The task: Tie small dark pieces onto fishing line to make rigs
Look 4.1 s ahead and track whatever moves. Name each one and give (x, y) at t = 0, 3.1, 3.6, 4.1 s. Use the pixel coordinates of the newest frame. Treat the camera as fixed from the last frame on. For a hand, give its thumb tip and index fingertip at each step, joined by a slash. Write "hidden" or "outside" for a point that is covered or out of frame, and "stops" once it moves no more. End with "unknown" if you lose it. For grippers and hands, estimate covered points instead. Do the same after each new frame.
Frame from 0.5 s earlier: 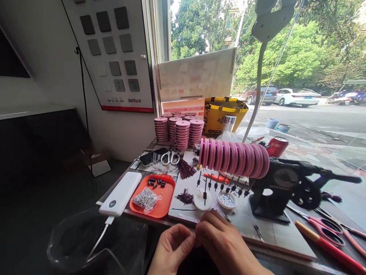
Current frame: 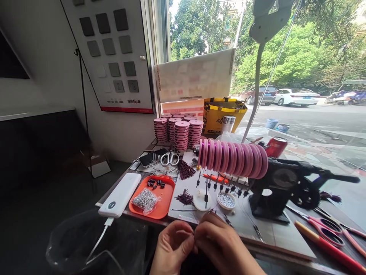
right hand: (195, 236)/(197, 250) (196, 243)/(197, 250) (197, 248)/(196, 255) (200, 250)/(199, 255)

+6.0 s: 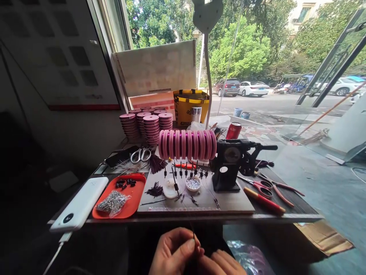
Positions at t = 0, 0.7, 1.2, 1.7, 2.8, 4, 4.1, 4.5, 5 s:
fishing line rig with black sinker: hidden (175, 182) (177, 186) (176, 184) (185, 186) (184, 187) (184, 187) (173, 182) (172, 181)

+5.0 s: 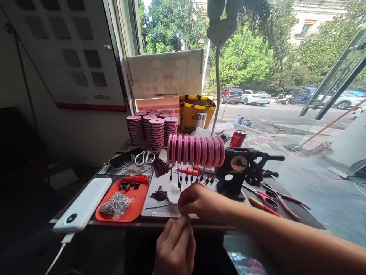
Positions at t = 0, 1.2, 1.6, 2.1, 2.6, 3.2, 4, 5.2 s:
fishing line rig with black sinker: (179, 184) (197, 192) (192, 192) (197, 191) stops
left hand: (188, 228)/(195, 227) (203, 234)/(200, 234) (190, 224)/(198, 224) (197, 232)/(196, 231) (198, 235)/(194, 229) (198, 229)/(200, 240) (196, 234)/(194, 229) (194, 234)/(196, 236)
right hand: (185, 214)/(183, 217) (208, 255)/(208, 266) (189, 210)/(195, 215) (204, 243)/(206, 254) (205, 251)/(204, 255) (203, 245)/(209, 260) (202, 249)/(203, 253) (196, 237)/(195, 243)

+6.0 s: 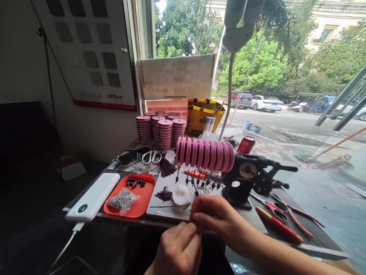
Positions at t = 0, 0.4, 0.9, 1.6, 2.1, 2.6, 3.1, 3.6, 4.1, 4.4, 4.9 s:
left hand: (197, 235)/(207, 237) (200, 238)/(199, 234) (192, 237)/(201, 233) (207, 241)/(202, 242) (196, 239)/(206, 239) (199, 242)/(197, 235) (209, 236)/(203, 251) (195, 239)/(210, 236) (210, 246)/(205, 246) (214, 248)/(208, 246) (214, 248)/(211, 258)
right hand: (191, 218)/(195, 221) (204, 256)/(205, 258) (189, 215)/(195, 220) (203, 253)/(203, 263) (190, 220)/(195, 223) (207, 261)/(204, 261) (196, 239)/(198, 253) (189, 223)/(194, 226) (229, 259)/(218, 263) (219, 261)/(217, 269) outside

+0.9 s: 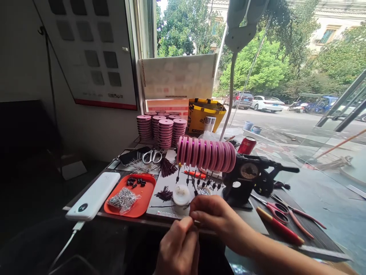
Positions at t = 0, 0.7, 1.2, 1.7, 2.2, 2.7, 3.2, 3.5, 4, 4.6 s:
small thin dark rig piece: hidden hidden hidden hidden hidden hidden (209, 246) (213, 247) (213, 249) (219, 257)
left hand: (192, 237)/(202, 234) (207, 242)/(202, 243) (196, 239)/(207, 239) (200, 242)/(198, 235) (209, 236)/(203, 251) (195, 240)/(210, 236) (211, 246)/(205, 246) (214, 249)/(208, 246) (214, 248)/(211, 258) (221, 260)/(217, 262)
right hand: (189, 215)/(195, 220) (204, 254)/(203, 263) (191, 220)/(195, 223) (207, 262)/(204, 261) (196, 240)/(199, 253) (189, 223)/(194, 226) (230, 260)/(219, 263) (219, 261)/(217, 270) outside (234, 241)/(241, 263)

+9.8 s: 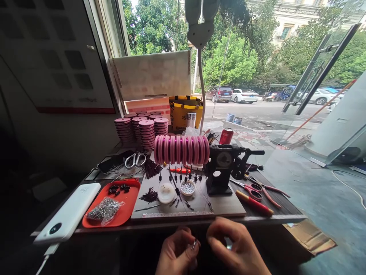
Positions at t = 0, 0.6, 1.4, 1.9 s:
fishing line rig with black sinker: (177, 192) (176, 192) (164, 195) (159, 189)
left hand: (201, 243)/(195, 249) (199, 233)/(197, 244) (176, 242)/(170, 253) (155, 212)/(155, 220)
right hand: (209, 235)/(210, 245) (212, 213)/(210, 227) (176, 228)/(172, 234) (147, 222)/(142, 224)

